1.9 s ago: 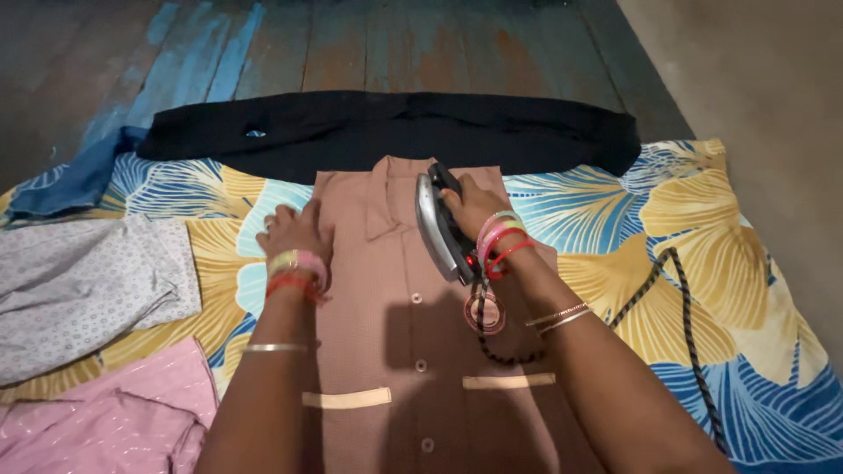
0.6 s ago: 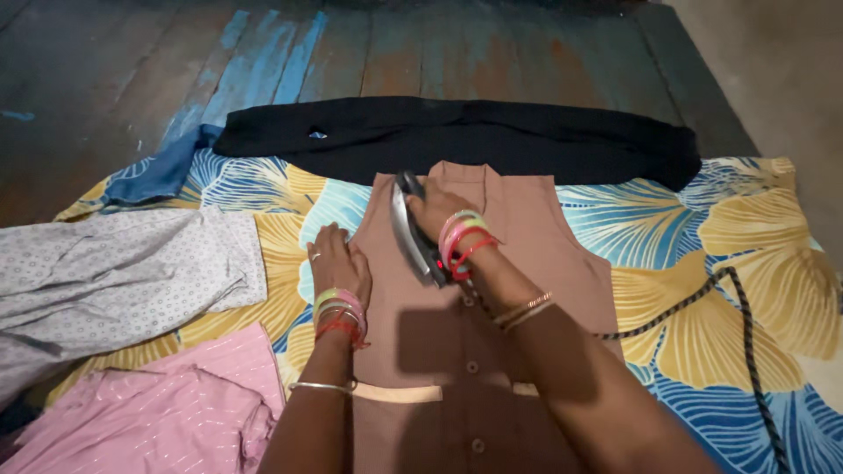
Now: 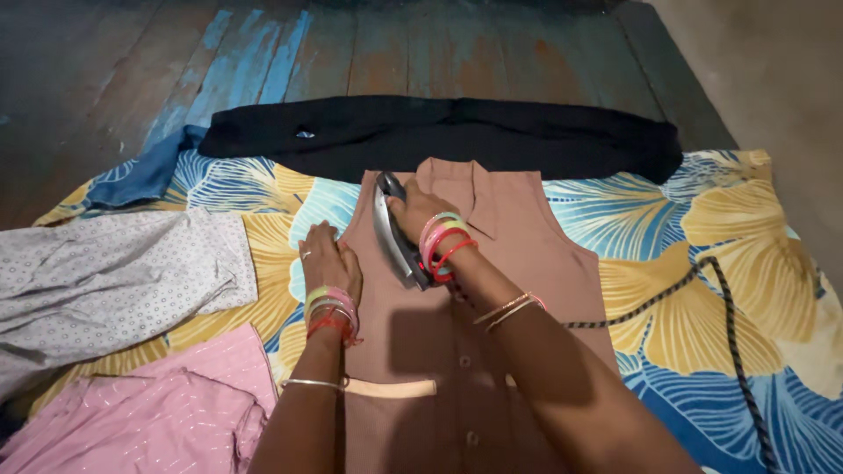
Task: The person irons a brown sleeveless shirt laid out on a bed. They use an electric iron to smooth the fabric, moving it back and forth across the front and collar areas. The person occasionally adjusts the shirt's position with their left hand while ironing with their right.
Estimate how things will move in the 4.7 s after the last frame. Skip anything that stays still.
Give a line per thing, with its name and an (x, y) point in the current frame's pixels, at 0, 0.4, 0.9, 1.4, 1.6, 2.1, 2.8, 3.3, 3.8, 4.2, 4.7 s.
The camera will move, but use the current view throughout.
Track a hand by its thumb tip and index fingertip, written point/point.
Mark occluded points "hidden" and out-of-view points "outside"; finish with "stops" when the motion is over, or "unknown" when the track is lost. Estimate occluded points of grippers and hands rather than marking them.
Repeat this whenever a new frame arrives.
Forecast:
black and silver electric iron: (398, 230) (396, 240) (401, 254) (401, 249) (430, 241) (520, 236) (520, 231) (516, 223) (530, 256) (530, 250) (534, 277)
left hand: (342, 245)/(332, 228) (336, 243)/(330, 227) (342, 240)/(333, 225) (348, 244)/(334, 226) (348, 243)/(332, 226) (351, 241)/(336, 226) (496, 230)/(496, 198) (482, 240)/(478, 209) (484, 287)/(473, 249) (481, 285)/(469, 246) (471, 283)/(460, 252)
right hand: (391, 200)/(408, 196) (391, 207)/(409, 205) (397, 222)/(415, 217) (395, 216)/(413, 210) (434, 202)/(449, 196) (530, 199)/(545, 202) (528, 196)/(544, 196) (528, 190)/(544, 186) (541, 222)/(558, 222) (540, 217)/(558, 220) (544, 244)/(561, 241)

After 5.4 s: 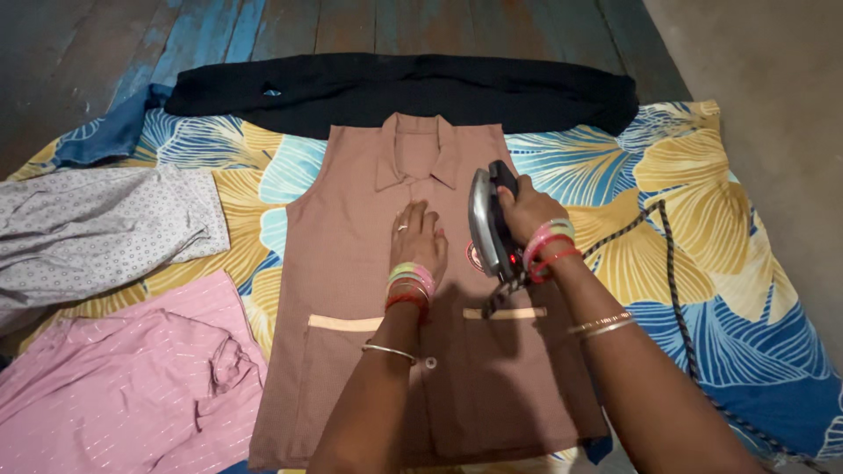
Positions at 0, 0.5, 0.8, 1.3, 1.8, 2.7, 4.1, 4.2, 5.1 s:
black and silver electric iron: (494, 221) (496, 244) (490, 226) (491, 237) (501, 250) (492, 204) (486, 175) (488, 177) (500, 210)
left hand: (439, 232)/(433, 213) (437, 234)/(434, 216) (437, 232)/(431, 213) (442, 233)/(423, 200) (440, 231)/(423, 200) (438, 230)/(414, 199) (436, 228)/(413, 196) (437, 227)/(413, 195) (441, 229)/(423, 195)
right hand: (501, 187)/(519, 190) (506, 212)/(524, 211) (499, 191)/(518, 191) (499, 204)/(516, 204) (512, 213)/(531, 214) (502, 171)/(519, 172) (499, 139)/(518, 145) (499, 139)/(517, 147) (511, 177)/(530, 182)

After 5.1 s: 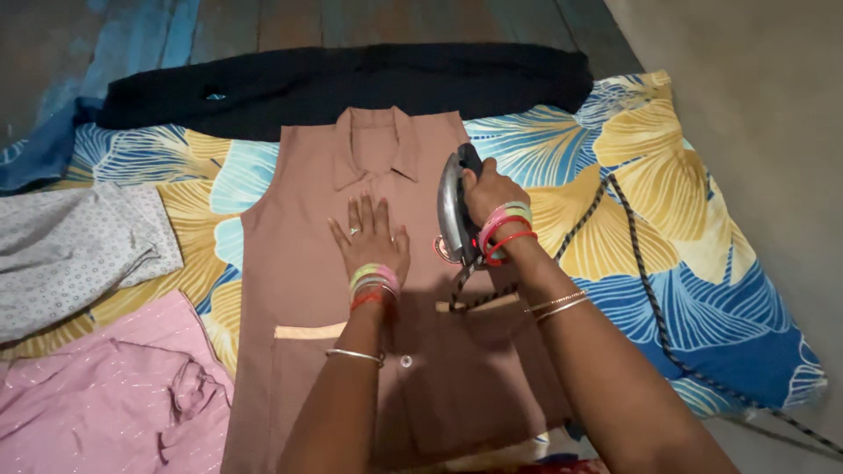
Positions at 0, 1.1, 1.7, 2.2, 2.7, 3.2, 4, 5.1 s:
black and silver electric iron: (460, 205) (460, 207) (492, 207) (492, 197) (510, 256) (482, 292) (464, 256) (461, 292)
left hand: (402, 230)/(380, 197) (408, 260)/(393, 218) (421, 275)/(434, 245) (515, 348)/(505, 317) (529, 397)/(537, 366) (395, 250)/(387, 216) stops
right hand: (467, 170)/(488, 174) (469, 171)/(490, 174) (504, 169)/(524, 169) (503, 162)/(519, 165) (522, 236)/(527, 222) (486, 269)/(497, 258) (467, 223)/(486, 215) (465, 265)/(486, 257)

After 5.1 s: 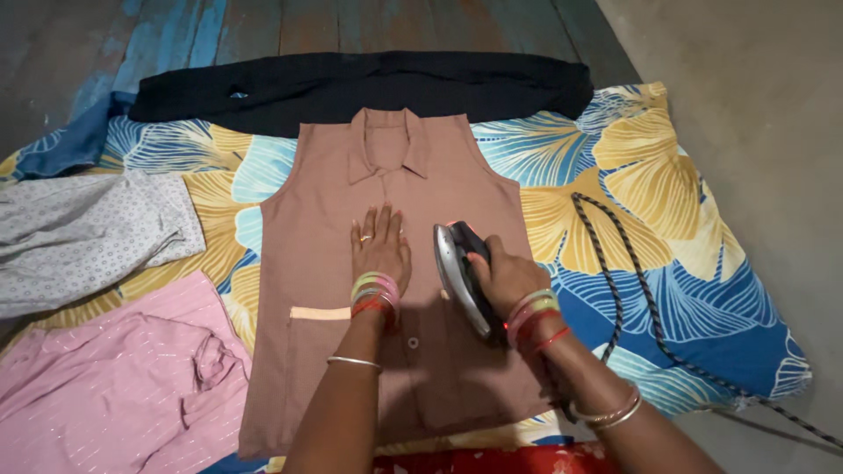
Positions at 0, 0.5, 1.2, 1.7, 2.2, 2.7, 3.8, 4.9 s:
black and silver electric iron: (466, 282) (474, 270) (512, 243) (519, 240) (493, 277) (460, 275) (441, 308) (481, 307)
left hand: (403, 242)/(395, 212) (419, 243)/(406, 215) (444, 255)/(449, 225) (446, 254)/(440, 222) (433, 255)/(421, 216) (386, 273)/(372, 243) stops
right hand: (471, 256)/(490, 250) (481, 242)/(500, 241) (525, 211)/(547, 215) (532, 206)/(552, 211) (501, 245)/(521, 246) (466, 243)/(486, 243) (446, 278)/(467, 274) (491, 275)/(510, 277)

